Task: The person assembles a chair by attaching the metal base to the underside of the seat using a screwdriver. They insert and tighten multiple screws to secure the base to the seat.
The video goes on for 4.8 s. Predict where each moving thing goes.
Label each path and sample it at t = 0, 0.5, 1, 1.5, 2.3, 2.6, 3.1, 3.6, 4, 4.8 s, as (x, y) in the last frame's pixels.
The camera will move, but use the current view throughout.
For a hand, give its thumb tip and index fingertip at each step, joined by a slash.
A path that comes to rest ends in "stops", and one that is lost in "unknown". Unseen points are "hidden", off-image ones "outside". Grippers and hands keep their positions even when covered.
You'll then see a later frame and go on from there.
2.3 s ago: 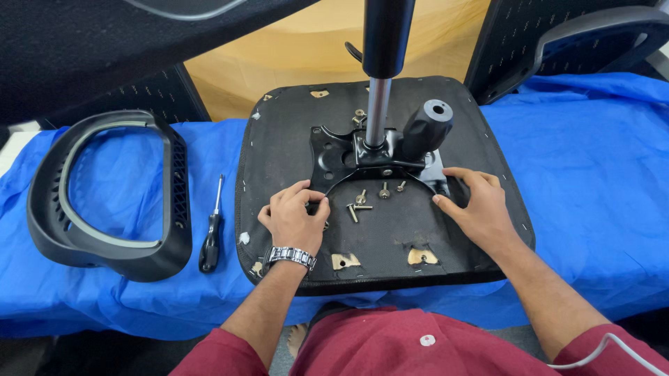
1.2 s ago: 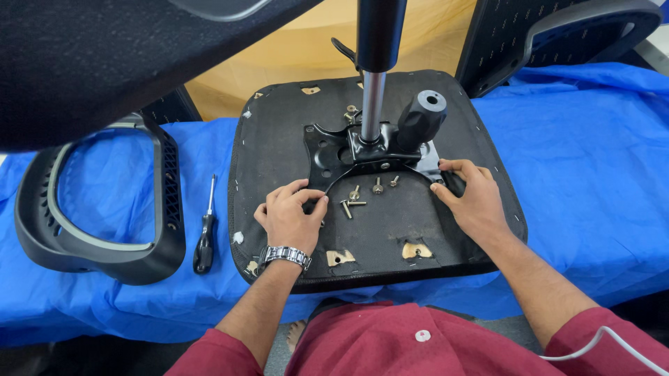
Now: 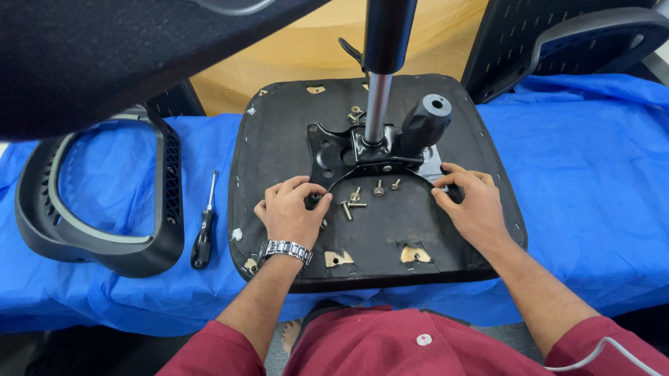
metal chair base with gas lift: (374, 150) (374, 151) (373, 150) (373, 151) (374, 150) (371, 157) (374, 159) (373, 155) (373, 155) (356, 160)
left hand: (328, 199)/(323, 196) (327, 199)/(323, 200) (327, 201)/(322, 202) (327, 202)/(323, 203) (327, 202)/(322, 203) (318, 200)/(307, 189) (323, 212)/(308, 193) (320, 205)/(311, 193) (320, 204)/(311, 191) (313, 202)/(309, 188)
right hand: (435, 194)/(435, 185) (434, 193)/(434, 184) (434, 193)/(435, 183) (434, 190)/(447, 173) (435, 190)/(450, 174) (437, 191)/(446, 173) (428, 195)/(439, 176) (431, 190)/(432, 181) (432, 190)/(432, 181) (389, 208)/(388, 199)

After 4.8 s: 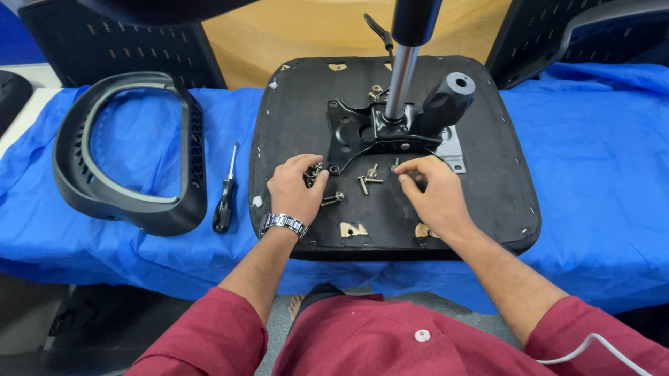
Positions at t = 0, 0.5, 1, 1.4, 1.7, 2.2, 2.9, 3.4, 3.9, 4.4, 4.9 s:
black-handled screwdriver: (227, 193) (227, 193) (227, 193) (227, 193) (227, 193) (262, 169) (282, 147) (361, 139) (363, 136) (355, 128) (335, 125)
silver screw: (374, 181) (371, 179) (349, 165) (347, 161) (360, 164) (359, 165) (341, 165) (342, 166) (352, 162) stops
left hand: (324, 173)/(320, 159) (322, 179)/(322, 161) (319, 171)/(321, 161) (310, 175)/(321, 171) (289, 181)/(301, 166) (296, 201)/(292, 176) (323, 163)/(313, 125) (344, 170)/(352, 159) (354, 169)/(356, 163) stops
right hand: (401, 180)/(400, 172) (377, 186)/(380, 177) (359, 167)/(357, 164) (351, 164)/(354, 163) (364, 167)/(369, 160) (368, 170)/(375, 163) (352, 174)/(357, 127) (383, 138)/(383, 138) (380, 136)/(381, 145) (367, 133)/(370, 140) (347, 137)/(358, 143)

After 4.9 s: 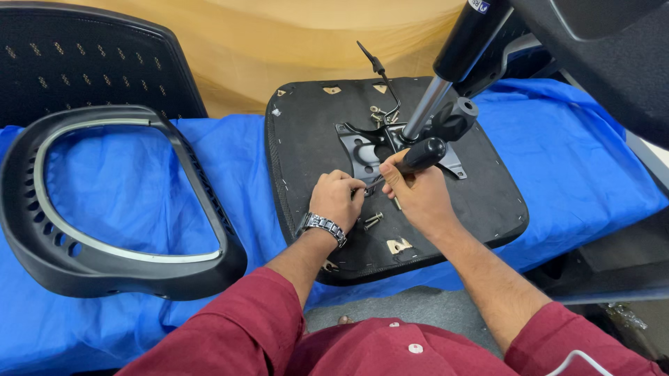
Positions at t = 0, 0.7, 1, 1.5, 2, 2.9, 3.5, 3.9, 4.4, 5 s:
black-handled screwdriver: (412, 163) (383, 149) (385, 139) (383, 137) (357, 131) (359, 138) (383, 139) (364, 128) (383, 139) (351, 128)
right hand: (381, 167)/(384, 171) (380, 166)/(383, 172) (381, 166)/(384, 171) (378, 170)/(382, 173) (371, 172)/(372, 158) (368, 172)/(369, 160) (367, 170)/(378, 166) (360, 168)/(372, 156) (365, 171)/(371, 171) (364, 169)/(362, 156)

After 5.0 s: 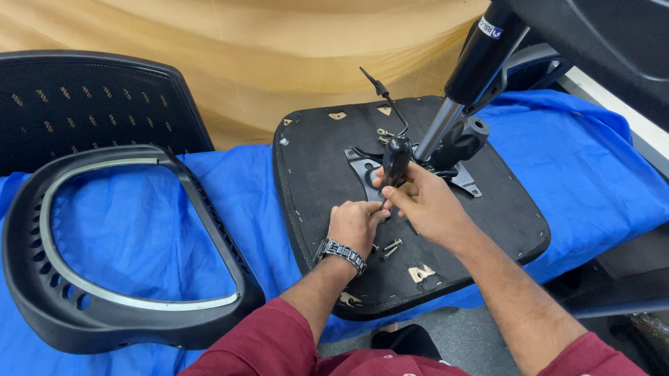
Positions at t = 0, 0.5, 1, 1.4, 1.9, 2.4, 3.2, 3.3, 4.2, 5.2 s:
black-handled screwdriver: (394, 169) (408, 169) (413, 173) (418, 167) (412, 167) (411, 170) (405, 168) (407, 168) (407, 170) (413, 175)
left hand: (389, 211)/(386, 209) (389, 213)/(386, 208) (376, 207)/(386, 203) (386, 212)/(385, 207) stops
right hand: (384, 193)/(379, 179) (384, 190)/(391, 180) (388, 193)/(398, 184) (395, 189)/(396, 171) (388, 190)/(390, 170) (388, 192)/(383, 181) (384, 189)/(386, 168) (386, 190)/(386, 182) (390, 196)/(389, 184) (383, 194)/(393, 183)

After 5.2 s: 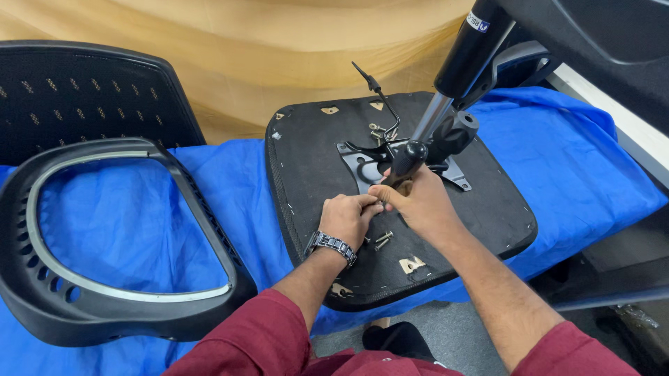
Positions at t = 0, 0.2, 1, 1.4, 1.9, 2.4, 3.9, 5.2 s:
black-handled screwdriver: (403, 168) (382, 166) (399, 163) (400, 161) (398, 161) (405, 167) (396, 168) (401, 165)

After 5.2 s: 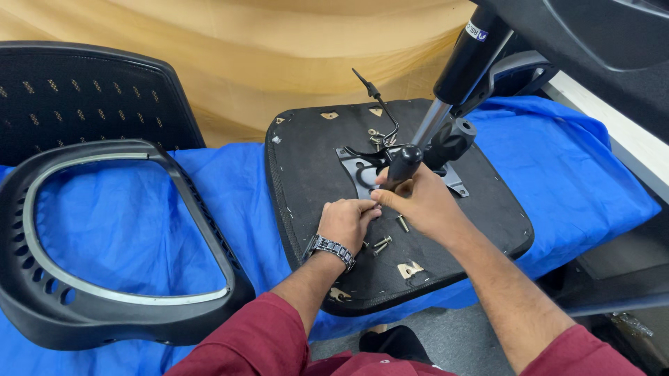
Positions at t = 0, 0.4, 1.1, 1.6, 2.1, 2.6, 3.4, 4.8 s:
right hand: (374, 196)/(383, 181) (376, 192)/(388, 179) (375, 194)/(393, 188) (371, 200)/(371, 178) (379, 196)/(383, 187) (379, 199)/(394, 193) (375, 197)/(390, 186) (380, 198)/(396, 191)

